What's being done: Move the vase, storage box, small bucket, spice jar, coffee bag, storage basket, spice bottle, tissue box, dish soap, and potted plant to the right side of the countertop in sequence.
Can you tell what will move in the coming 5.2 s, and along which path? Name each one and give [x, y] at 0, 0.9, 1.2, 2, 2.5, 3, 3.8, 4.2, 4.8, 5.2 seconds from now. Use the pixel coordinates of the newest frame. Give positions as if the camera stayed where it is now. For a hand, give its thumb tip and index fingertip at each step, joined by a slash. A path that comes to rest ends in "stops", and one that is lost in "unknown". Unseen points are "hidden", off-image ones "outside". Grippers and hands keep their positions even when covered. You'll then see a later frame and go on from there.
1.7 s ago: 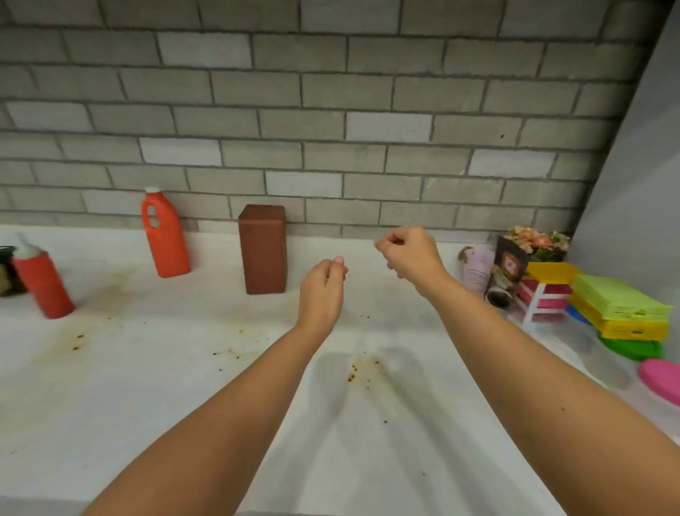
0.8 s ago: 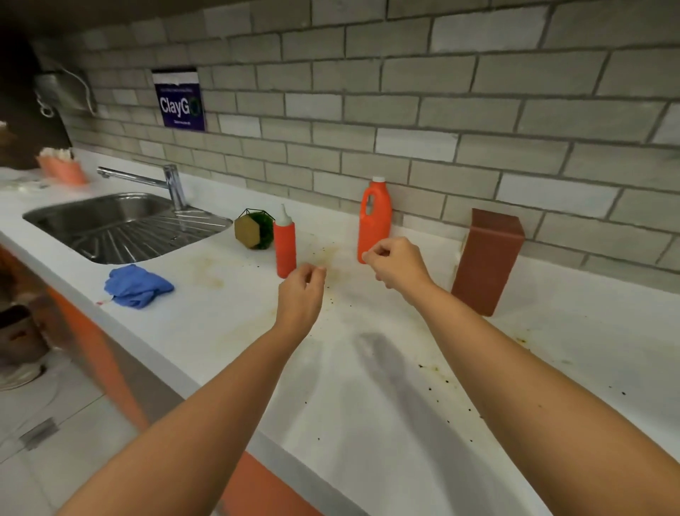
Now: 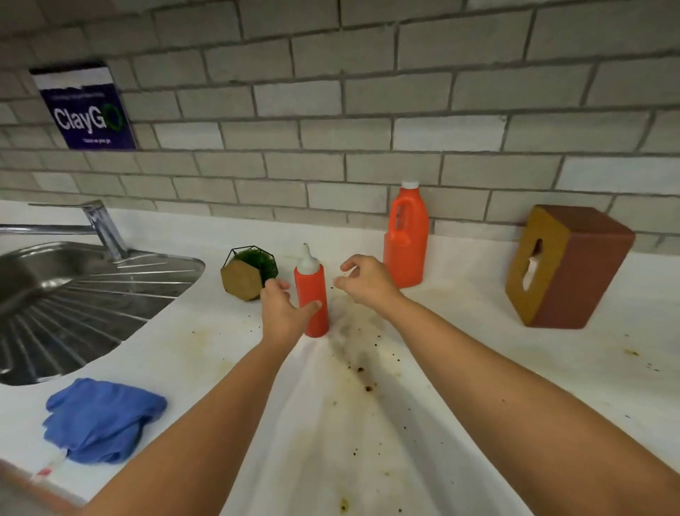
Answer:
red squeeze bottle with white nozzle: [311, 296] [349, 292] [450, 298] outside outside outside outside outside outside outside
left hand: [319, 301]/[291, 285] [360, 292]/[343, 269] [467, 304]/[447, 273] outside outside outside outside outside outside outside
right hand: [333, 277]/[339, 270] [336, 278]/[350, 257] [446, 280]/[460, 257] outside outside outside outside outside outside outside

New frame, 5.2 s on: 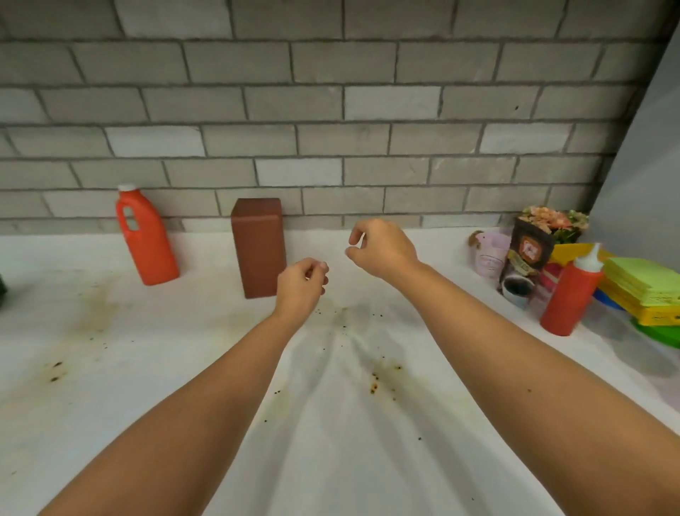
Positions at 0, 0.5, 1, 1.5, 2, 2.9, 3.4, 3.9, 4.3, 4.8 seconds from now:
brown tissue box with yellow lid: [259, 247] [259, 247] [259, 247] [258, 245] [268, 243] [422, 226] [628, 290] [663, 370] [643, 380] [638, 382]
left hand: [320, 263]/[328, 270] [226, 277]/[232, 283] [223, 257]/[219, 252] [230, 255]/[234, 253] [236, 267]/[245, 275] [365, 256]/[375, 265] [519, 290]/[517, 290] [577, 306]/[574, 304] [574, 313]/[558, 304] [575, 314]/[559, 312]
right hand: [349, 246]/[350, 241] [264, 262]/[265, 259] [240, 228]/[266, 204] [226, 218]/[269, 205] [251, 214]/[287, 206] [437, 223]/[494, 220] outside outside outside outside

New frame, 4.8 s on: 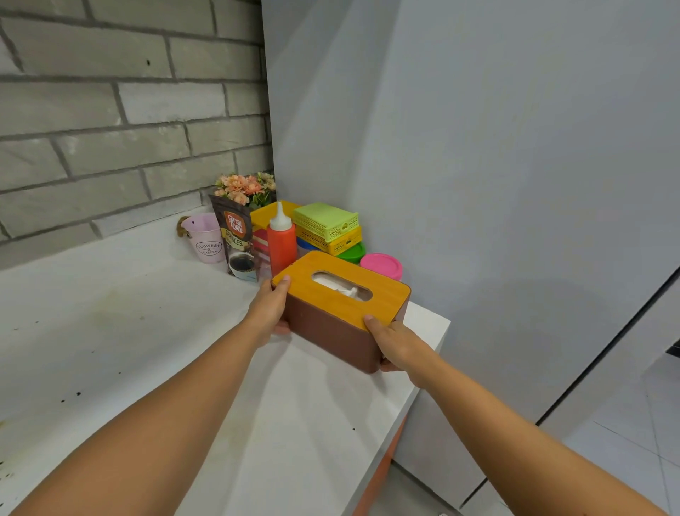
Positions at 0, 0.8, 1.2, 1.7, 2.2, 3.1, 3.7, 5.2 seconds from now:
brown tissue box with yellow lid: [341, 309] [270, 348] stops
left hand: [286, 274]/[278, 275] [259, 263]/[249, 267] [229, 282]/[236, 283] [1, 428]/[18, 427] unknown
right hand: [368, 310]/[372, 322] [357, 287]/[376, 341] [299, 317]/[320, 331] [103, 466]/[148, 455] unknown

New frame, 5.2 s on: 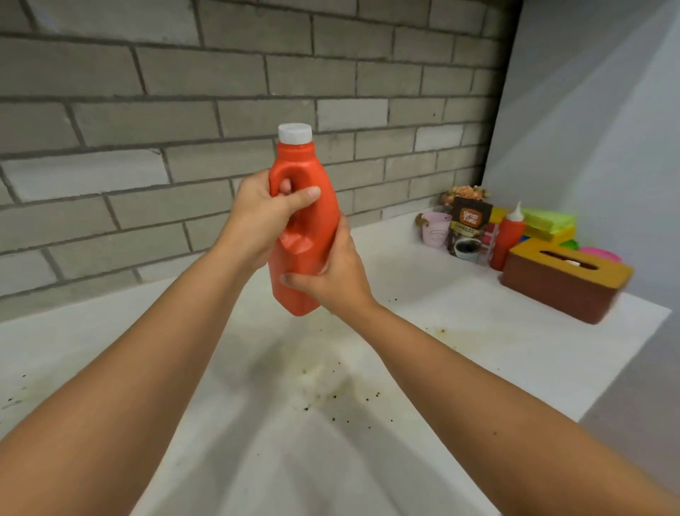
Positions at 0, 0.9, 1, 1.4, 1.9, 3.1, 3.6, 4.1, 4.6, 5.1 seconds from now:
orange detergent jug with white cap: [302, 223] [652, 244] [679, 241] outside outside [668, 261] stops
left hand: [319, 190]/[289, 189] outside outside outside outside outside/[679, 216] [535, 203]/[542, 223] [321, 264]/[340, 286] [39, 380]/[82, 393] outside
right hand: [278, 280]/[330, 213] [638, 277]/[666, 232] [662, 272]/outside outside [669, 281]/outside outside [586, 220]/[578, 208] [396, 275]/[390, 257] [148, 365]/[149, 335] outside

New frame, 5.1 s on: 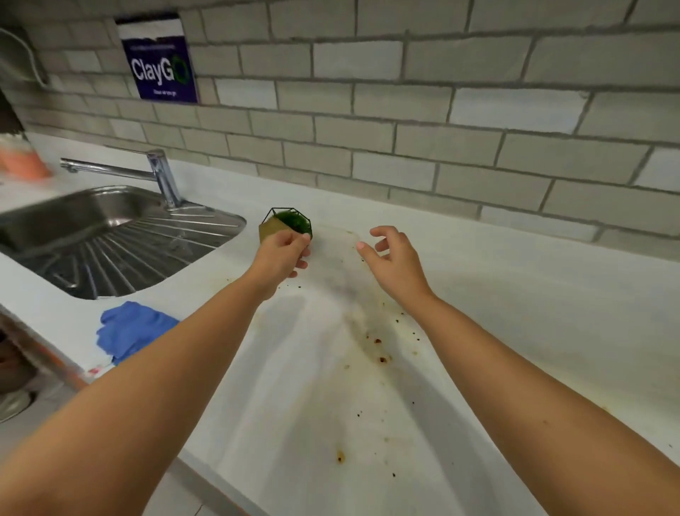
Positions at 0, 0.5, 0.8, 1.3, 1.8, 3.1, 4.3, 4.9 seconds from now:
green plant in geometric wire pot: [285, 228] [285, 228] [284, 232] [285, 233] [341, 220] outside hidden hidden
left hand: [306, 234]/[309, 244] [267, 210]/[264, 216] [277, 204]/[262, 209] [283, 211]/[273, 218] [340, 200]/[331, 201] outside unknown
right hand: [359, 241]/[368, 231] [306, 233]/[316, 241] [298, 226]/[308, 244] [293, 229]/[293, 242] [348, 221]/[350, 232] unknown

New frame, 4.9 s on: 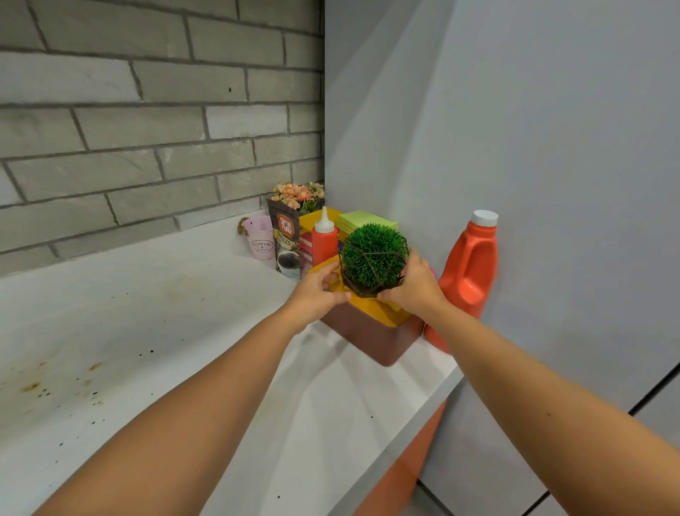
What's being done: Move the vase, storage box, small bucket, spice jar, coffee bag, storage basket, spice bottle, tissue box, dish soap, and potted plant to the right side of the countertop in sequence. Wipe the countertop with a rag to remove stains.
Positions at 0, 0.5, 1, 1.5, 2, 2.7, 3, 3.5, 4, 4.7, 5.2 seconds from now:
left hand: [352, 295]/[337, 260] [307, 275]/[288, 255] outside unknown
right hand: [374, 297]/[408, 249] [318, 266]/[358, 205] outside/[59, 259] unknown

